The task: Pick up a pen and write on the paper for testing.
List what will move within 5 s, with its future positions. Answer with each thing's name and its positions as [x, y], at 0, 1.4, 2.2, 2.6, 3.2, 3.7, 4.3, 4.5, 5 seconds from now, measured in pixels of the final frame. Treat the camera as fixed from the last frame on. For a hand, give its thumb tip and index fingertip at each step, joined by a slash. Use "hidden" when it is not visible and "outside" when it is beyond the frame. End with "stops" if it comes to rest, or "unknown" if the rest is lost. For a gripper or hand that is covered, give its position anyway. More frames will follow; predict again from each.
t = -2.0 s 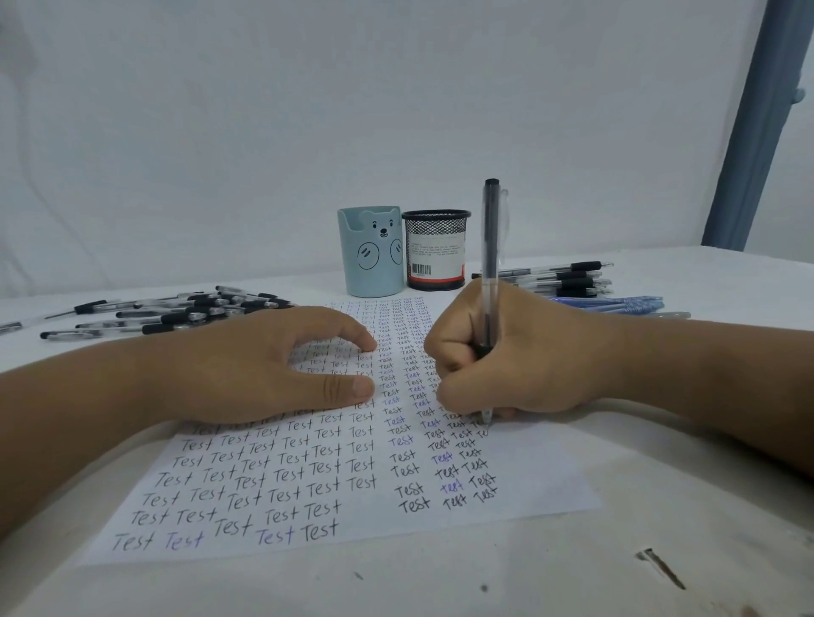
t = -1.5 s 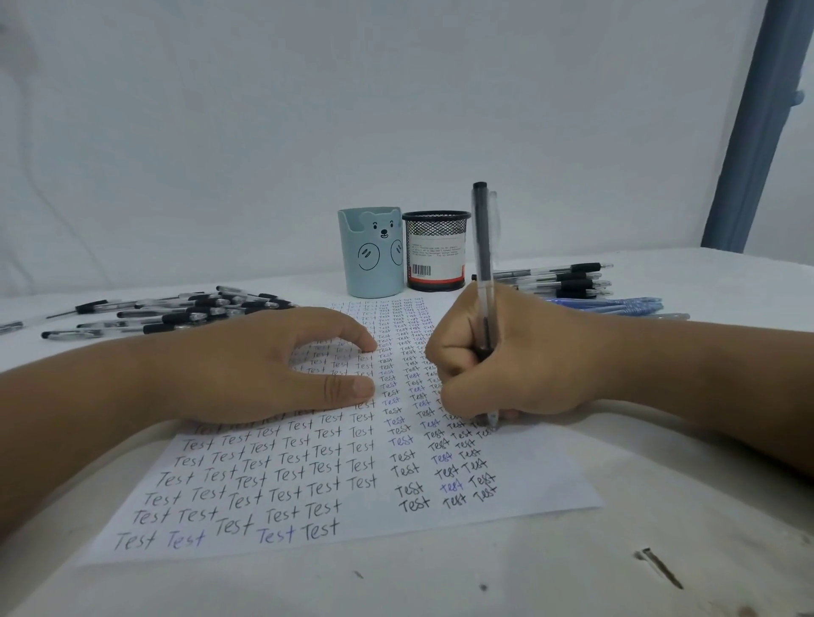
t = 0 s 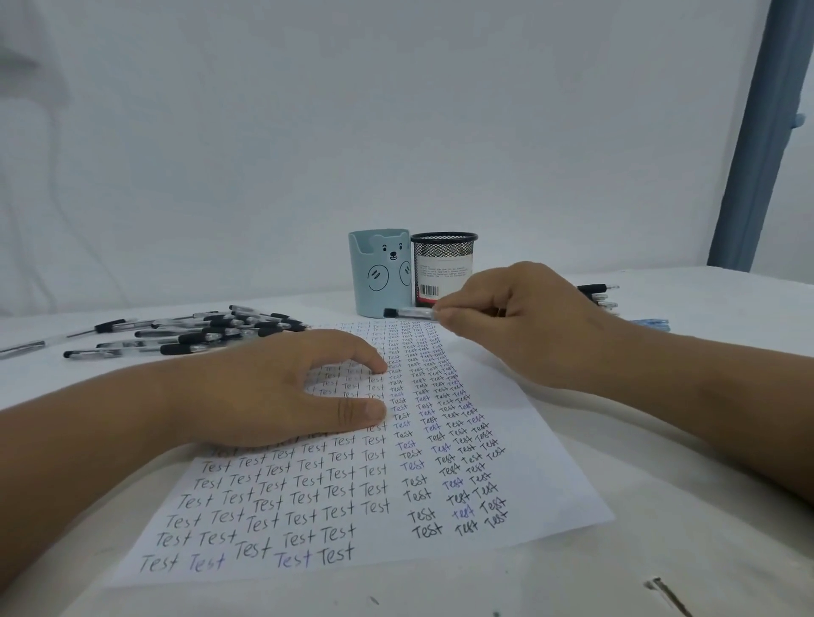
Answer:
clear pen with black grip: hidden hidden hidden [181, 332] [263, 257] [385, 294] [469, 299] [511, 306] [559, 334]
left hand: [389, 411]/[400, 361] [292, 339]/[310, 335] [210, 331]/[232, 329] [194, 341]/[213, 335] [239, 242]/[223, 238] [361, 337]/[360, 324] [396, 341]/[402, 328] [400, 377]/[404, 363] [396, 433]/[409, 375]
right hand: [442, 311]/[441, 335] [412, 332]/[405, 334] [376, 383]/[367, 383] [378, 384]/[369, 381] [388, 366]/[369, 343] [446, 242]/[404, 271] [394, 331]/[432, 320] [459, 330]/[442, 348] [473, 410]/[541, 407]

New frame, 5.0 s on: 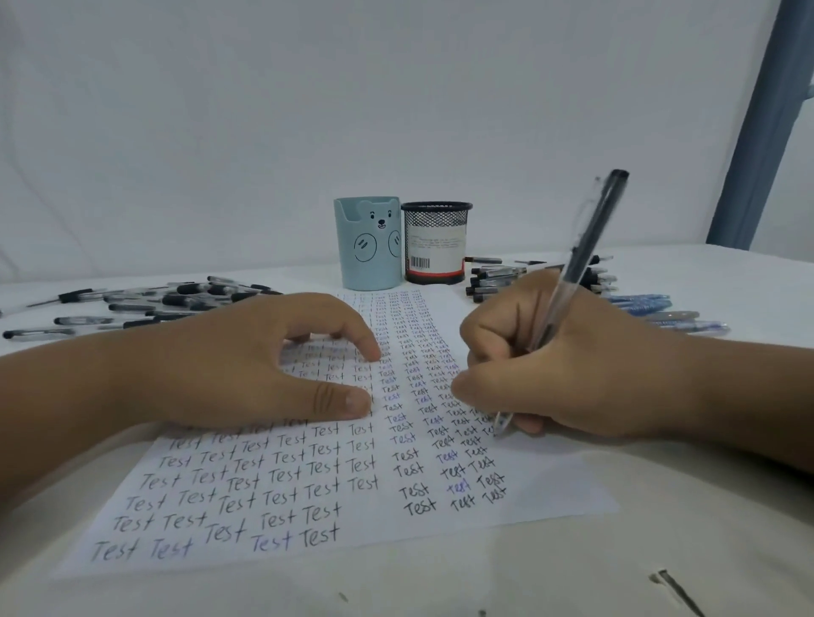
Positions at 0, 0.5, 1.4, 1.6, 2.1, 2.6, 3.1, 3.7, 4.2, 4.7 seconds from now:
clear pen with black grip: [560, 302] [559, 301] [560, 303] [564, 301] [559, 300] [576, 286] [435, 189] [448, 265] [538, 245] [520, 259]
left hand: [376, 409]/[394, 348] [360, 409]/[389, 345] [365, 421]/[392, 346] [367, 418]/[394, 348] [363, 415]/[393, 349] [369, 422]/[390, 353] [382, 401]/[392, 343] [376, 354]/[385, 321] [381, 370]/[391, 334] [379, 373]/[389, 337]
right hand: [463, 385]/[537, 382] [464, 381]/[533, 375] [464, 379]/[538, 369] [462, 377]/[535, 366] [466, 378]/[539, 365] [449, 353]/[539, 362] [413, 208]/[415, 231] [447, 265]/[434, 265] [543, 237]/[516, 244] [539, 243]/[524, 263]

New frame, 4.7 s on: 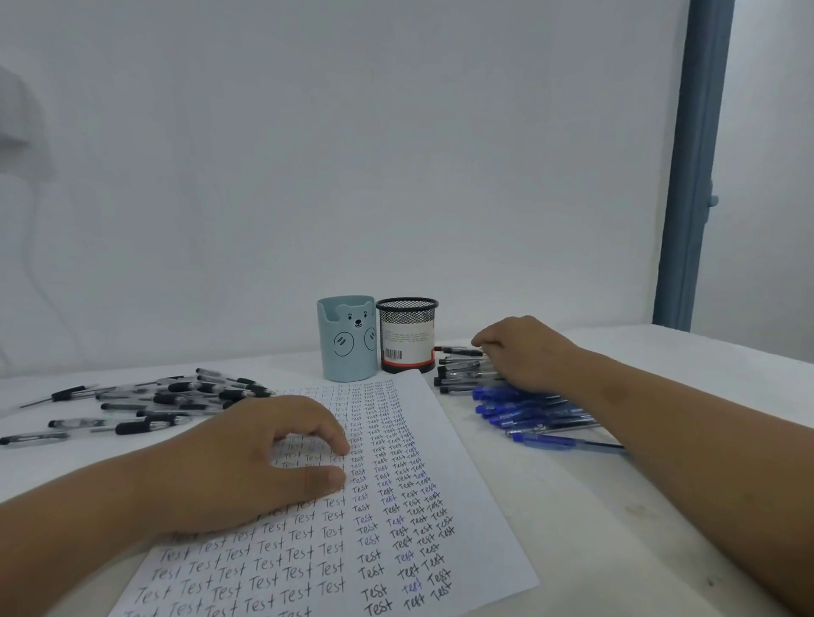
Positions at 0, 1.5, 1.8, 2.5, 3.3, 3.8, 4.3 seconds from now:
clear pen with black grip: hidden hidden [143, 418] [181, 339] [341, 367] [380, 376] [494, 407]
left hand: [348, 477]/[359, 440] [136, 441]/[178, 417] [144, 429]/[158, 415] [157, 305]/[152, 283] [316, 408]/[320, 395] [341, 412]/[348, 400] [365, 500]/[372, 444]
right hand: [495, 340]/[485, 356] [297, 458]/[300, 451] [302, 461]/[298, 455] [314, 459]/[303, 439] [389, 303]/[376, 350] [325, 368]/[348, 398] [403, 459]/[436, 470]

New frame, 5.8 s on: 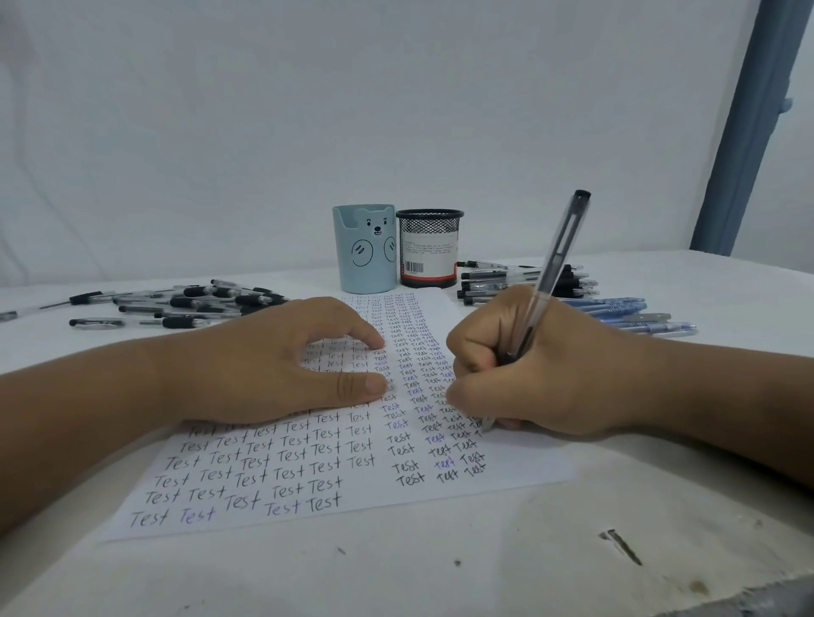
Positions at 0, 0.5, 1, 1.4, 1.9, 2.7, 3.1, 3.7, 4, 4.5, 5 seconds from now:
clear pen with black grip: [535, 312] [538, 308] [540, 307] [551, 279] [433, 226] [511, 260] [508, 262] hidden hidden hidden hidden
clear pen with black grip: [137, 323] [137, 323] [137, 323] [137, 323] [137, 323] [137, 323] [137, 323] [157, 313] [166, 308] [170, 237] [314, 231]
left hand: [387, 387]/[396, 343] [387, 389]/[397, 344] [388, 386]/[397, 342] [389, 383]/[397, 340] [386, 384]/[395, 340] [381, 372]/[394, 339] [380, 371]/[393, 339] [175, 318]/[205, 302] [191, 315]/[200, 315] [172, 236]/[185, 238] [270, 240]/[272, 246]
right hand: [458, 389]/[517, 378] [461, 391]/[523, 376] [462, 386]/[524, 371] [445, 341]/[514, 346] [422, 226]/[428, 254] [522, 256]/[492, 247] [524, 257]/[512, 254] [321, 345]/[332, 349] [332, 351]/[332, 353] [334, 350]/[328, 347] [407, 205]/[363, 223]

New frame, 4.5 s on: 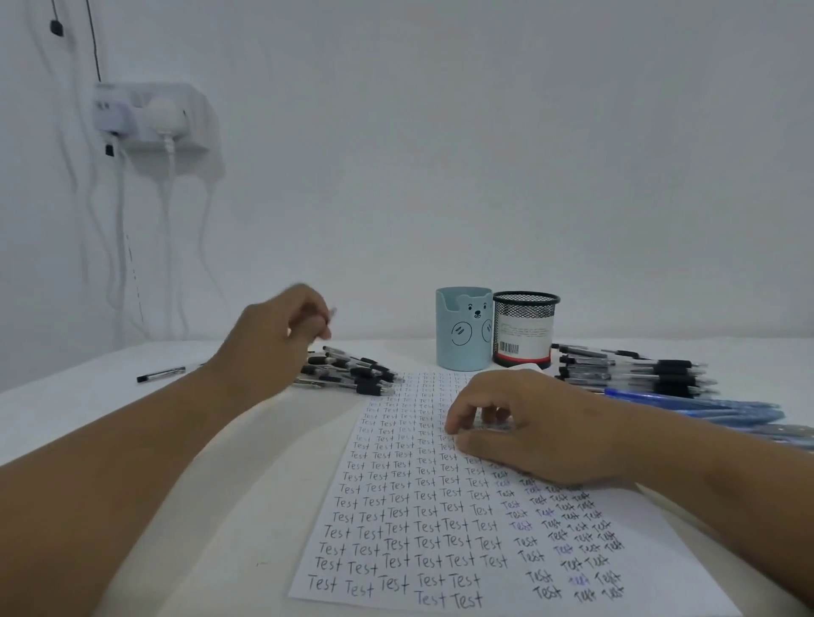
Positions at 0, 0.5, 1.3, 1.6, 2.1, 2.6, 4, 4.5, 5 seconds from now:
clear pen with black grip: [318, 323] [446, 332] [530, 346] [633, 389] [679, 436] [667, 440] [676, 436] [690, 375] [516, 373]
left hand: [314, 319]/[326, 322] [404, 335]/[401, 337] [485, 387]/[472, 374] [505, 467]/[509, 425] [512, 493]/[516, 445] [512, 491]/[517, 442] [506, 487]/[514, 444] [500, 486]/[514, 438] [466, 439]/[463, 420]
right hand: [451, 437]/[443, 431] [520, 305]/[478, 318] [476, 359]/[492, 363] [570, 406]/[550, 425] [563, 501]/[647, 502] [577, 507]/[646, 512] [590, 506]/[663, 503] [581, 339]/[621, 425] [503, 375]/[514, 401]

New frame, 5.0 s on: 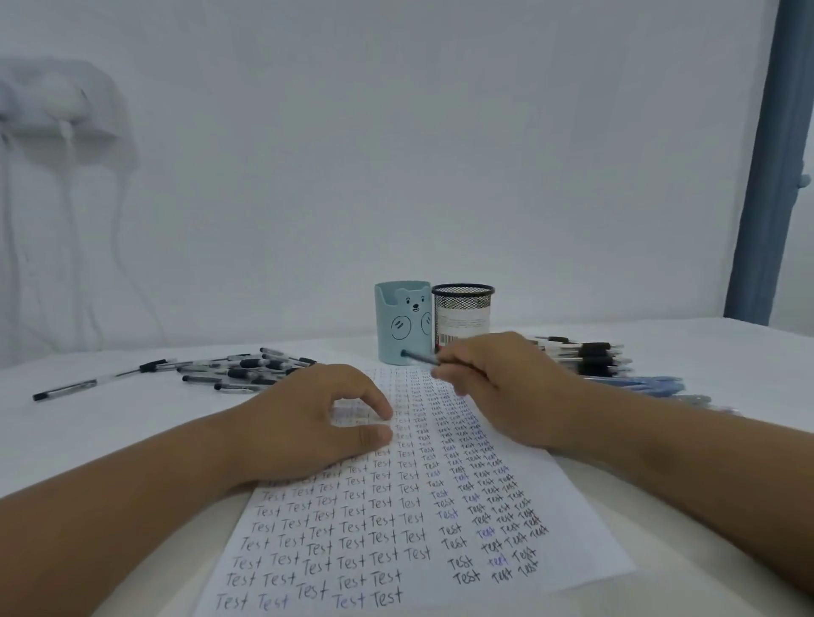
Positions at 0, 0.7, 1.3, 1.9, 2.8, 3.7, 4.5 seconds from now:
clear pen with black grip: [445, 363] [557, 322] hidden hidden hidden hidden hidden
clear pen with black grip: hidden hidden hidden [229, 382] [292, 329] [295, 354] [567, 384]
left hand: [398, 432]/[398, 413] [397, 429]/[401, 412] [343, 394]/[352, 385] [233, 390]/[244, 379] [249, 332]/[246, 312] [246, 306]/[241, 310] [458, 458]/[466, 414]
right hand: [436, 366]/[448, 391] [560, 320]/[549, 323] [478, 332]/[461, 338] [377, 427]/[366, 430] [381, 437]/[369, 433] [389, 428]/[368, 391] [489, 462]/[521, 451]

